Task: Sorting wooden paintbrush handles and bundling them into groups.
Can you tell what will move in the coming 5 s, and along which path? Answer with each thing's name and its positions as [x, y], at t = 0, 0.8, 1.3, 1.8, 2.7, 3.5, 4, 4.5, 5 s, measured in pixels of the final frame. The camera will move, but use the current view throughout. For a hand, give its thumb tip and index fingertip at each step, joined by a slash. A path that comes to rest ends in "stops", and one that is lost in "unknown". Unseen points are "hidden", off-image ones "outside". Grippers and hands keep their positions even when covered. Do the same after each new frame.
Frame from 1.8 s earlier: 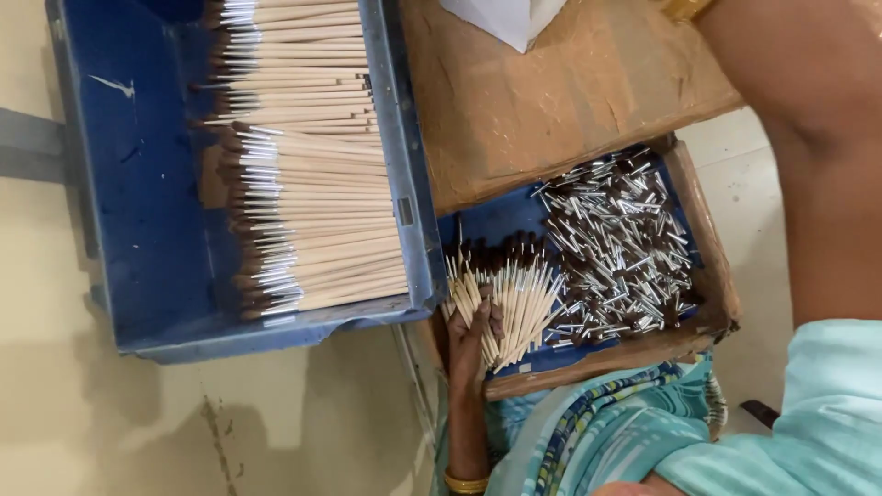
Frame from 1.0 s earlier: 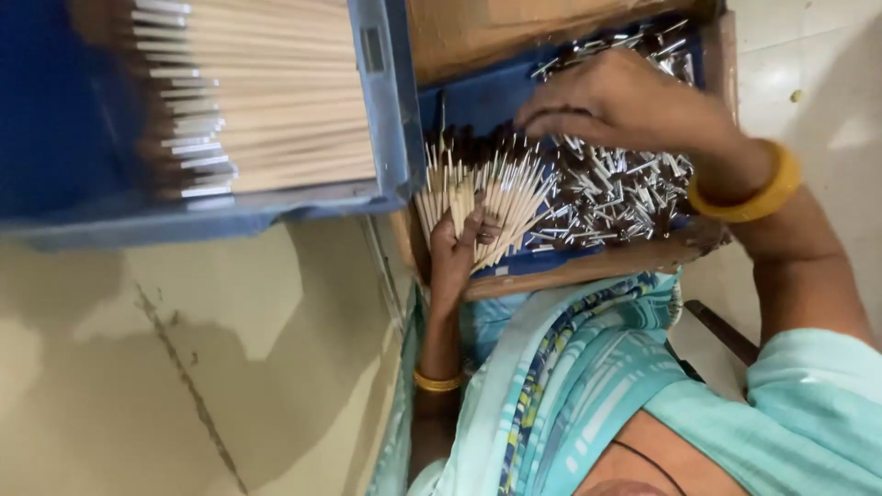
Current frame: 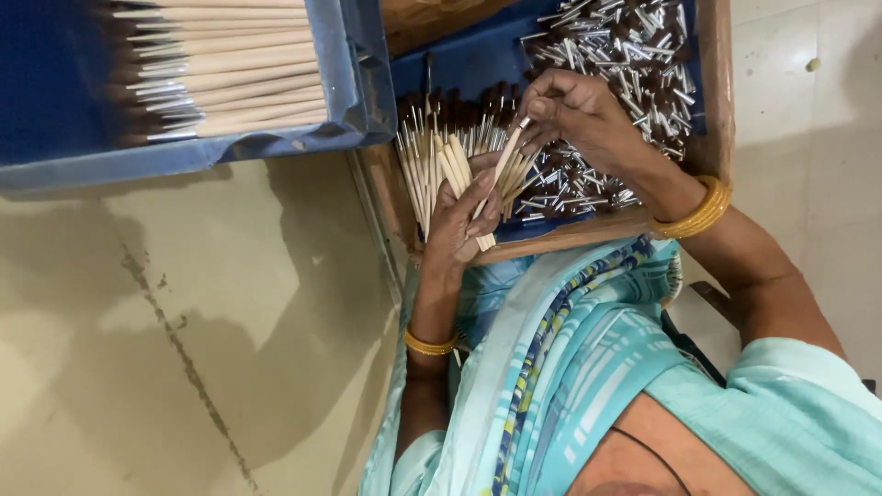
small bunch of wooden handles: [456, 172] [440, 185] [448, 167] [464, 169] [444, 163] [471, 190] [431, 173] [452, 156] [445, 158]
left hand: [487, 176]/[501, 156] [450, 195]/[437, 172] [474, 179]/[481, 158] [498, 179]/[501, 161] [471, 174]/[482, 155] [467, 199]/[463, 171] [453, 179]/[451, 163] [476, 167]/[473, 143] [469, 170]/[466, 147]
right hand: [536, 103]/[528, 110] [517, 67]/[523, 65] [520, 94]/[516, 94] [523, 113]/[523, 116] [515, 88]/[511, 88] [505, 123]/[512, 140] [552, 25]/[547, 12] [540, 40]/[544, 48] [557, 28]/[534, 12]

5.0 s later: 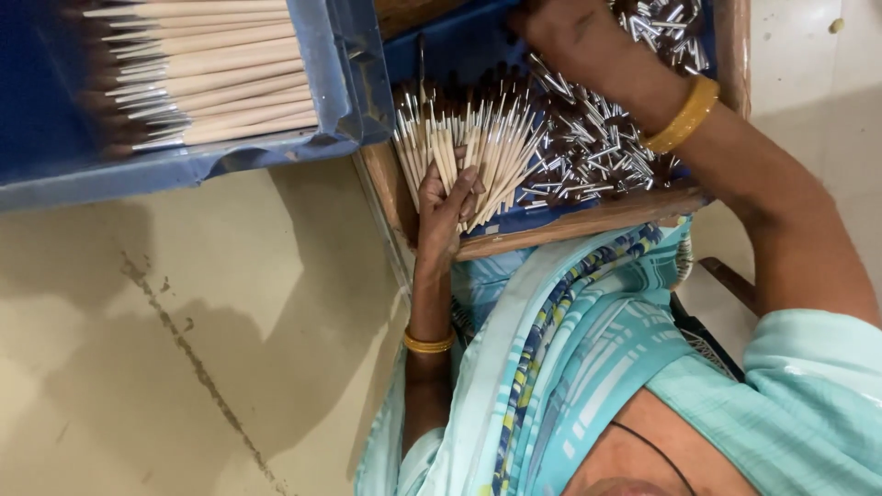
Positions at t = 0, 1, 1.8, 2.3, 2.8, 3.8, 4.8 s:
small bunch of wooden handles: [445, 160] [483, 173] [457, 161] [459, 160] [451, 177] [468, 146] [480, 180]
left hand: [470, 172]/[466, 148] [490, 183]/[484, 157] [476, 170]/[490, 148] [485, 172]/[494, 157] [460, 182]/[457, 158] [494, 166]/[503, 143] [468, 190]/[474, 167]
right hand: [560, 20]/[535, 4] [518, 113]/[516, 117] [512, 86]/[508, 90] [518, 104]/[520, 105] [518, 59]/[539, 60] [522, 100]/[522, 100] [527, 97]/[531, 87]

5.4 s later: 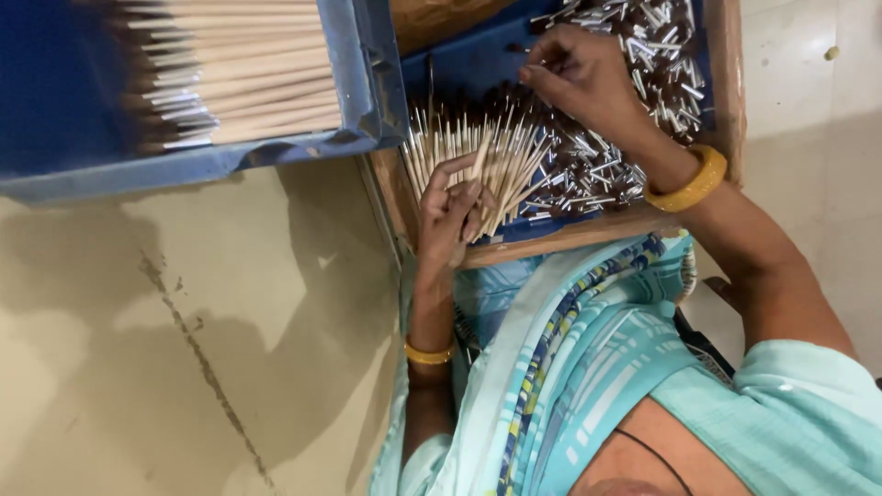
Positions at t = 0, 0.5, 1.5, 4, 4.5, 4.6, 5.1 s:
small bunch of wooden handles: [478, 163] [513, 173] hidden hidden hidden hidden hidden
brush head with metal ferrule: [524, 52] [539, 130] hidden hidden hidden hidden hidden
left hand: [472, 184]/[473, 158] [492, 188]/[511, 173] [427, 191]/[405, 180] [424, 199]/[418, 186] [519, 208]/[511, 177] [583, 156]/[557, 97] outside
right hand: [526, 73]/[536, 67] [539, 118]/[537, 120] unknown

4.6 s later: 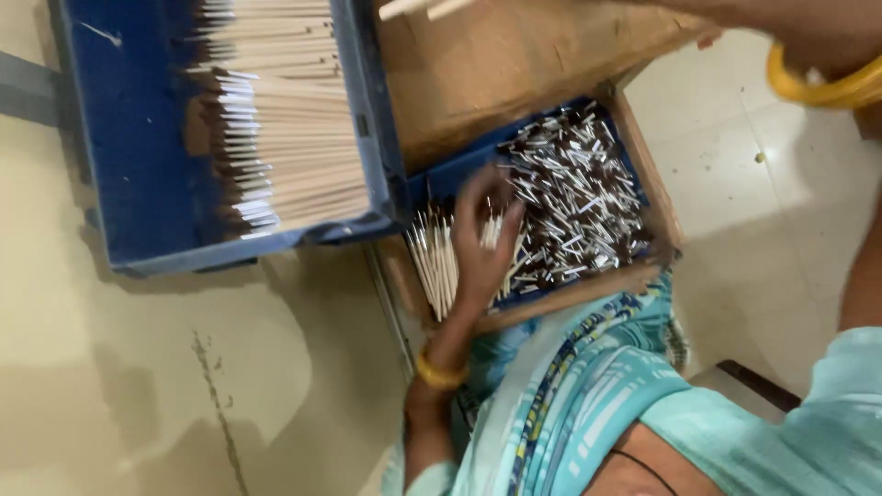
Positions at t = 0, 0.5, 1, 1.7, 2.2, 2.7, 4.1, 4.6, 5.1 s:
thick bundle of wooden handles: hidden [435, 34] [453, 36] [488, 171] [536, 320] [551, 314] [506, 269] [503, 266] [494, 264]
bundle of wooden handles: hidden hidden hidden hidden hidden hidden [544, 236] [550, 239] [539, 307]
left hand: [514, 206]/[489, 172] [505, 15]/[461, 2] [513, 32]/[439, 1] [513, 213]/[499, 160] [553, 317]/[551, 293] [569, 338]/[573, 311] [530, 274]/[520, 255] [529, 274]/[521, 259] [516, 272]/[513, 260]

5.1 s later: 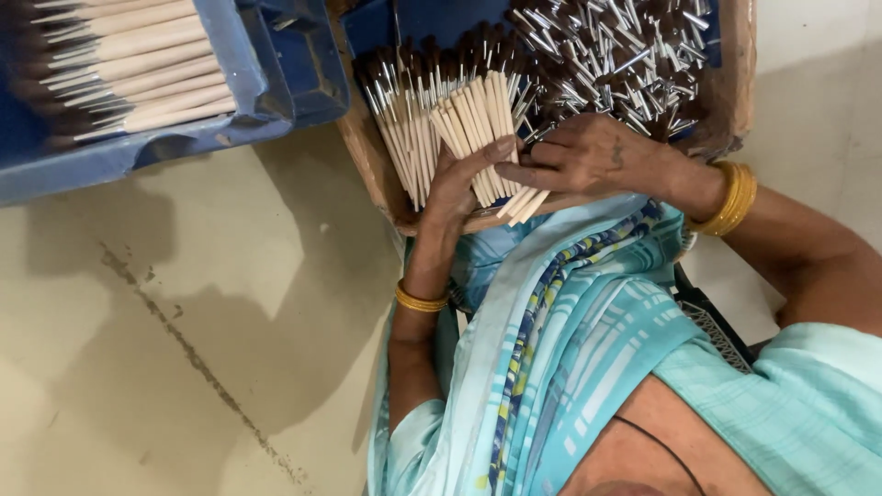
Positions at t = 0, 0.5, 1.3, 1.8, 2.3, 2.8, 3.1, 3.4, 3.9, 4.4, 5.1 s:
thick bundle of wooden handles: [478, 134] [474, 130] [478, 135] [487, 143] [492, 146] [483, 150] [485, 150] [492, 153] [485, 151] [479, 150] [486, 149]
bundle of wooden handles: [528, 197] [529, 189] [550, 184] [554, 112] [554, 108] [550, 120] [582, 103] [563, 121] [543, 197] [558, 189] [576, 98]
left hand: [505, 147]/[504, 128] [503, 145]/[501, 124] [507, 144]/[505, 125] [519, 151]/[511, 130] [516, 155]/[511, 131] [513, 158]/[507, 129] [514, 156]/[511, 122] [519, 161]/[515, 137] [509, 156]/[506, 137] [503, 156]/[504, 139] [513, 155]/[511, 135]
right hand: [539, 194]/[501, 163] [534, 157]/[508, 154] [547, 172]/[510, 159] [516, 128]/[522, 135] [514, 134]/[519, 135] [531, 125]/[527, 132] [562, 101]/[557, 110] [527, 139]/[535, 136] [542, 176]/[514, 163] [544, 175]/[520, 169] [549, 105]/[552, 97]

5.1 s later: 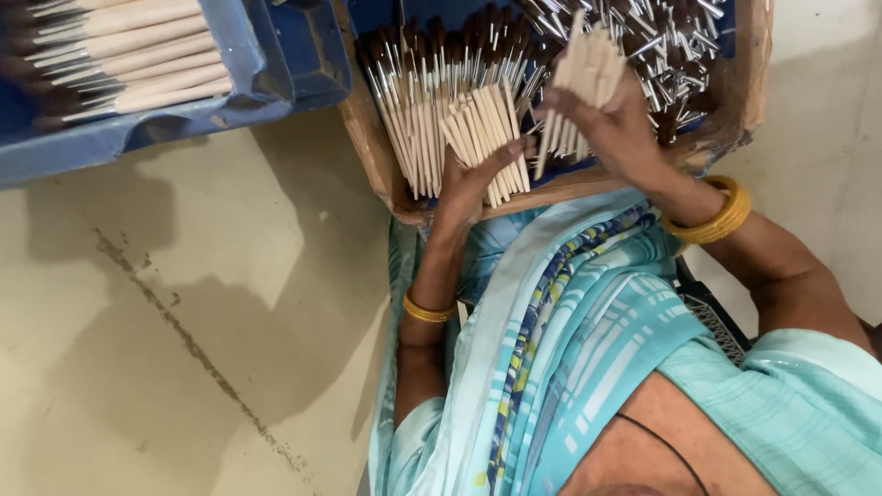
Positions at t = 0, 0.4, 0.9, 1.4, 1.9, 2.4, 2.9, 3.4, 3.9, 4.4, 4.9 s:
bundle of wooden handles: [580, 90] [538, 187] [565, 99] [546, 180] [577, 90] [616, 81] [562, 184] [574, 147] [575, 110] [555, 176] [587, 130]
left hand: [516, 148]/[514, 128] [514, 145]/[513, 129] [526, 148]/[520, 127] [513, 142]/[513, 124] [526, 141]/[528, 118] [515, 137]/[520, 116] [516, 139]/[524, 114] [514, 141]/[512, 116] [513, 149]/[519, 106] [508, 172]/[515, 130] [518, 163]/[520, 114]
right hand: [553, 97]/[555, 89] [541, 183]/[529, 152] [537, 122]/[540, 118] [534, 178]/[526, 158] [544, 113]/[545, 110] [577, 113]/[583, 87] [535, 183]/[536, 153] [534, 169]/[537, 143] [553, 135]/[541, 114] [565, 185]/[523, 160] [554, 142]/[550, 123]

